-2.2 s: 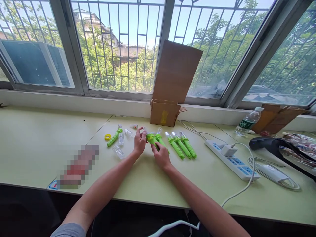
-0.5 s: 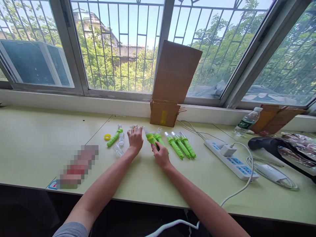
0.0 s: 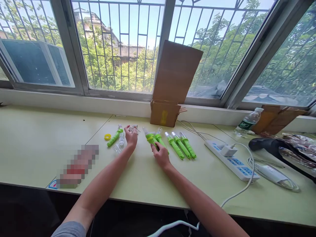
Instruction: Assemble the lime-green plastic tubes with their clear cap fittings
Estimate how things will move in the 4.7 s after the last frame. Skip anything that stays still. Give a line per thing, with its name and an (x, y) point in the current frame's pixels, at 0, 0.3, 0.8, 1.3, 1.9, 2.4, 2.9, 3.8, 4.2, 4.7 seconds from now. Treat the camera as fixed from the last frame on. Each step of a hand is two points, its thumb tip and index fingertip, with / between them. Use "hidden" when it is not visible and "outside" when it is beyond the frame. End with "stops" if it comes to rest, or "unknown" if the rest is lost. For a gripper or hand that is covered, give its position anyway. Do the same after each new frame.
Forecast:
clear plastic cap: (132, 129) (132, 129) (140, 131) (139, 132) (137, 132) stops
left hand: (135, 129)/(130, 126) (131, 127)/(127, 125) (142, 130)/(140, 128) (141, 129)/(138, 128) (138, 128)/(134, 128) stops
right hand: (152, 145)/(151, 147) (150, 146)/(150, 145) (151, 149)/(150, 144) (151, 147)/(152, 141) (154, 146)/(155, 140) stops

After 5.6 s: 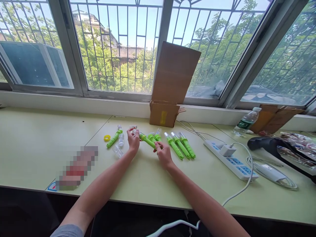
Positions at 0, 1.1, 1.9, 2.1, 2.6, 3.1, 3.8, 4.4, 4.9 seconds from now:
left hand: (138, 130)/(134, 129) (140, 131)/(137, 132) (142, 130)/(138, 131) (142, 130)/(138, 130) (143, 130)/(141, 132) (145, 131)/(141, 132) (144, 130)/(141, 131) (142, 131)/(138, 132) (143, 131)/(138, 130)
right hand: (155, 142)/(153, 144) (150, 149)/(148, 146) (150, 147)/(152, 152) (149, 147)/(149, 152) (152, 148)/(152, 142) (150, 148)/(148, 148) (149, 146)/(148, 149) (150, 148)/(150, 144) (148, 147)/(146, 147)

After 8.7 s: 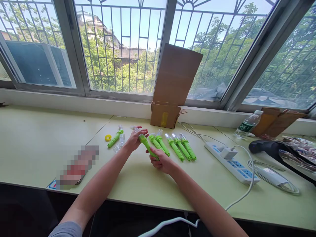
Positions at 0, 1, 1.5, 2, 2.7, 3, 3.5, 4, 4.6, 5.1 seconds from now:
lime-green plastic tube: (146, 144) (148, 143) (147, 143) (147, 143) (155, 140) (156, 140) (155, 140) (155, 140) (155, 141) (155, 143)
clear plastic cap: (137, 131) (138, 134) (138, 134) (139, 133) (148, 128) (151, 127) (152, 126) (153, 126) stops
left hand: (145, 132)/(141, 127) (146, 133)/(140, 131) (146, 133)/(140, 131) (146, 132)/(142, 130) (152, 135)/(150, 133) (153, 138)/(152, 133) (154, 138)/(153, 132) (154, 137)/(155, 133) (154, 138)/(156, 134) (156, 139)/(155, 135)
right hand: (150, 147)/(148, 153) (151, 150)/(151, 144) (149, 150)/(146, 147) (150, 152)/(148, 147) (155, 145)/(155, 140) (159, 142)/(154, 145) (153, 146)/(152, 143) (153, 146)/(152, 142) (154, 146)/(152, 143) (154, 146)/(151, 146)

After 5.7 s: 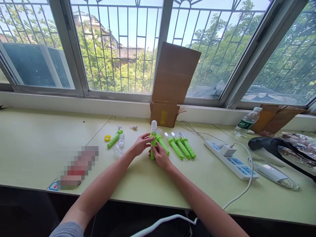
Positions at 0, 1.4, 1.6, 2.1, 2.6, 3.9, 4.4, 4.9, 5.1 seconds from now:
lime-green plastic tube: (154, 142) (154, 140) (154, 139) (164, 136) (166, 137) (164, 140) stops
clear plastic cap: (154, 126) (151, 126) (150, 125) (160, 123) (162, 129) (160, 134) (161, 134) stops
left hand: (154, 139)/(155, 134) (153, 141)/(157, 134) (153, 140)/(157, 135) (154, 140)/(156, 138) (156, 140)/(156, 139) stops
right hand: (151, 146)/(150, 146) (152, 146)/(152, 144) (152, 145)/(153, 143) (163, 139)/(164, 136) (167, 142)/(169, 138) (167, 145)/(166, 142) (169, 146)/(166, 145) stops

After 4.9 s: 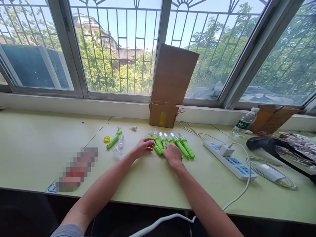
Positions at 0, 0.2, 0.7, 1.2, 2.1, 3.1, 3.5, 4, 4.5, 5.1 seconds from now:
lime-green plastic tube: (164, 141) (164, 141) (166, 142) (167, 142) (169, 145) stops
yellow plastic ring: (107, 139) (107, 139) (107, 139) (107, 139) (107, 139) (107, 139) (107, 139) (107, 138) (108, 137) (116, 126)
left hand: (155, 142)/(156, 141) (155, 142)/(156, 141) (155, 142)/(156, 141) (156, 142)/(155, 142) (154, 147)/(154, 149) (127, 131)/(123, 131) (125, 132)/(119, 132) (124, 132)/(118, 132) (123, 132)/(117, 131) (130, 129)/(128, 125)
right hand: (167, 147)/(166, 147) (167, 147)/(166, 146) (169, 146)/(169, 147) (170, 146)/(169, 145) (156, 146)/(156, 140) (154, 150)/(154, 141) stops

